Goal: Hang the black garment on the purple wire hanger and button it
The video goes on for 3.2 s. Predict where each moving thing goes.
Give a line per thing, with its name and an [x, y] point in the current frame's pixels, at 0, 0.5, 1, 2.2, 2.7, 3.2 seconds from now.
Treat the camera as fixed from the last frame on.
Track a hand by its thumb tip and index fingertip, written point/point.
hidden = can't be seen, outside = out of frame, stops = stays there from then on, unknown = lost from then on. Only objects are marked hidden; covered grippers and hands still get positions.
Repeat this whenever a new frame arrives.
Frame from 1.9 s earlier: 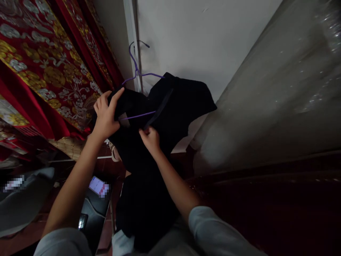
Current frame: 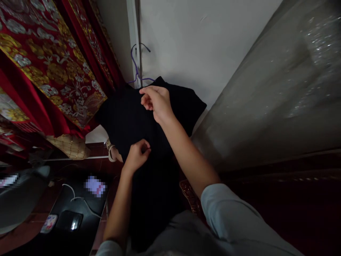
black garment: [150, 146] [149, 147] [140, 154] [145, 159] stops
left hand: [150, 148]/[150, 147] [150, 93]/[144, 99] [100, 135]/[107, 143] [130, 139]/[126, 138] [112, 128]/[108, 134] [110, 130]/[107, 135]
right hand: [141, 85]/[142, 92] [144, 103]/[147, 108] [145, 147]/[146, 152] [162, 103]/[157, 98] [167, 105]/[174, 108] [168, 106]/[177, 110]

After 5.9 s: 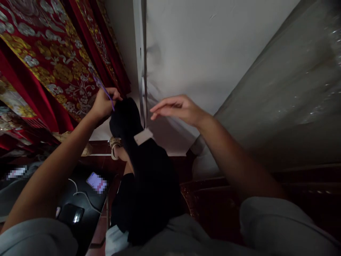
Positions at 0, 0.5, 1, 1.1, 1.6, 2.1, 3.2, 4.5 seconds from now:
black garment: [145, 171] [133, 174] [144, 145] [144, 147] [147, 151] [151, 152] [149, 148] [151, 148]
purple wire hanger: [109, 98] [117, 118] [147, 56] [141, 64] [145, 74] [148, 76] stops
left hand: [121, 96]/[114, 100] [136, 115]/[133, 105] [119, 127]/[116, 125] [118, 129]/[108, 125] [142, 128]/[143, 122] [140, 140]/[139, 125] [148, 153]/[142, 146] [148, 87]/[147, 90]
right hand: [162, 109]/[151, 109] [146, 118]/[143, 107] [173, 100]/[179, 70] [167, 104]/[172, 74] [167, 111]/[174, 85] [173, 112]/[179, 83] [151, 150]/[152, 149] [160, 111]/[159, 102]

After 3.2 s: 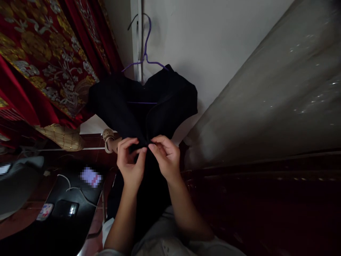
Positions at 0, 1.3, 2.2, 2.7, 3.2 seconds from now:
black garment: [147, 142] [148, 142] [150, 143] [142, 171] [139, 171]
left hand: [146, 148]/[139, 140] [146, 71]/[144, 76] [131, 78]/[127, 63] unknown
right hand: [149, 144]/[150, 143] [158, 100]/[158, 90] unknown

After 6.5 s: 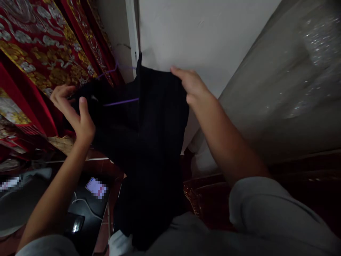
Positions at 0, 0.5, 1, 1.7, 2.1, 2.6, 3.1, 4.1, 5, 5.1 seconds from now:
black garment: [149, 146] [149, 148] [146, 151] [147, 149] [146, 149] [148, 146] [148, 151] [149, 160] [144, 178] [144, 179]
purple wire hanger: [115, 71] [137, 74] [136, 82] stops
left hand: [88, 98]/[80, 90] [138, 117]/[129, 114] [144, 145]/[137, 147] [147, 154]/[146, 151] [146, 150]/[145, 150] [150, 151]/[150, 152] [143, 89]/[141, 86] unknown
right hand: [171, 68]/[168, 76] [193, 82]/[189, 90] [151, 133]/[155, 138] [145, 146]/[150, 156] [148, 147]/[147, 149] [143, 83]/[143, 91] [143, 82]/[140, 86] [137, 132]/[137, 134] [139, 137]/[139, 136] [141, 135]/[142, 135]

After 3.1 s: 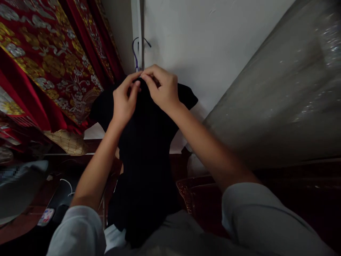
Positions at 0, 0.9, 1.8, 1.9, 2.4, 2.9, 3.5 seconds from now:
black garment: [145, 149] [145, 158] [139, 176] [140, 177] [139, 167] [139, 165] [139, 164]
right hand: [144, 75]/[141, 80] [134, 129]/[135, 131] [136, 135]/[137, 133] [139, 133]/[139, 132] [152, 109]/[147, 104] [154, 107]/[154, 106] [154, 109]/[158, 110]

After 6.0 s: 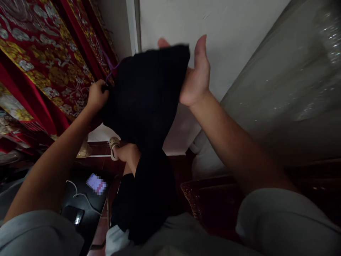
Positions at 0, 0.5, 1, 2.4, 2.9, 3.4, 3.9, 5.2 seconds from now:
black garment: [148, 142] [135, 174] [144, 151] [139, 149] [141, 148] [145, 145] [148, 144] [144, 153]
purple wire hanger: [113, 70] [115, 132] [151, 68] [140, 78] stops
left hand: [109, 90]/[109, 89] [139, 115]/[140, 110] [102, 128]/[118, 127] [129, 161]/[127, 162] [130, 158]/[116, 150] [142, 154]/[143, 153] [150, 145]/[150, 144] [108, 117]/[109, 124]
right hand: [172, 45]/[155, 59] [137, 124]/[131, 106] [169, 109]/[180, 92] unknown

